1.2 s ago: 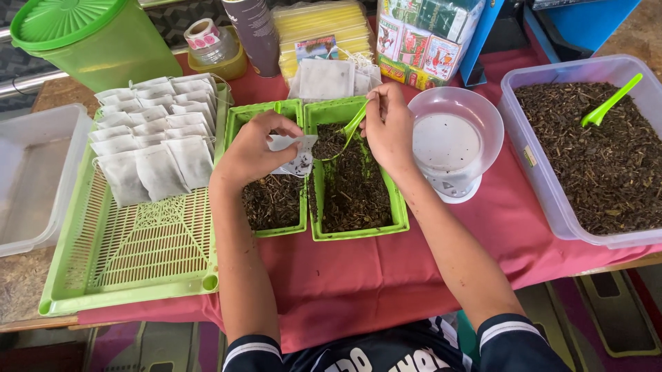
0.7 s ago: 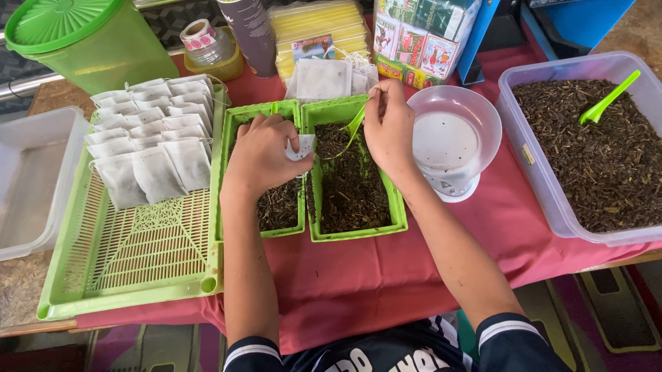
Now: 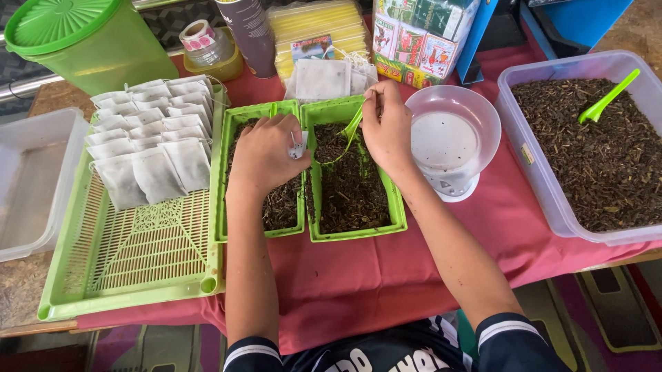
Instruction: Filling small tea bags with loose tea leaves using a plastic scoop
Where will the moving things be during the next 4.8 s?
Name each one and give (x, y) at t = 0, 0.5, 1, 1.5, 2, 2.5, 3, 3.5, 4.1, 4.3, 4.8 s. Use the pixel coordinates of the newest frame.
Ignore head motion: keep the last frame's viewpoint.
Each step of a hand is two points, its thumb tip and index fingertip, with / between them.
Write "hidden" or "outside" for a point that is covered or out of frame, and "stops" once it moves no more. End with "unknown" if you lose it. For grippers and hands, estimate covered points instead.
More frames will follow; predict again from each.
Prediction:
white empty tea bag: (298, 147) (291, 143) (291, 141) (284, 132) (294, 121) (306, 119) (305, 120) (310, 119) (308, 122) (315, 130) (324, 129)
left hand: (304, 156)/(294, 145) (295, 151)/(293, 144) (296, 154)/(286, 143) (284, 141)/(288, 130) (282, 125)/(280, 103) (288, 121)/(273, 95) (291, 115)/(272, 112) (280, 115)/(284, 106) (287, 117)/(287, 114) (300, 131)/(302, 122) (314, 144)/(315, 135)

